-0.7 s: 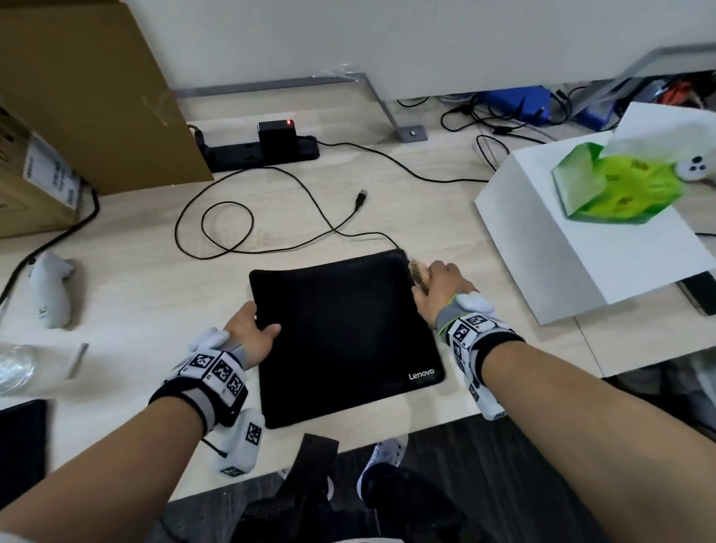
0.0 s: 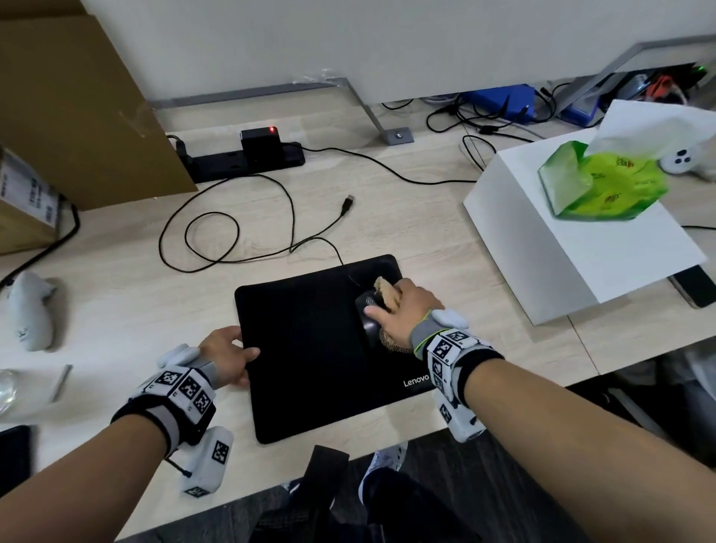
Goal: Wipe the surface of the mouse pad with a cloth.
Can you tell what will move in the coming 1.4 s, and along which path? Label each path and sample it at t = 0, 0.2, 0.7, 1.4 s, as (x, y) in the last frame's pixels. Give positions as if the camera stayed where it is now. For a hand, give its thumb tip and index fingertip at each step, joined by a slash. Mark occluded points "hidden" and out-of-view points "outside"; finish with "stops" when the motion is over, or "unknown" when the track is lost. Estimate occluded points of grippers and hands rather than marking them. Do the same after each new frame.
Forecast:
black Lenovo mouse pad: (330, 347) (330, 347) (383, 330) (394, 326)
tan patterned cloth: (388, 302) (418, 310) (461, 302) (333, 306)
left hand: (252, 352)/(251, 350) (253, 351)/(249, 357) (301, 333)/(300, 338) (291, 306)/(300, 300)
right hand: (370, 308)/(399, 294) (403, 308)/(426, 297) (449, 303)/(460, 299) (322, 282)/(322, 280)

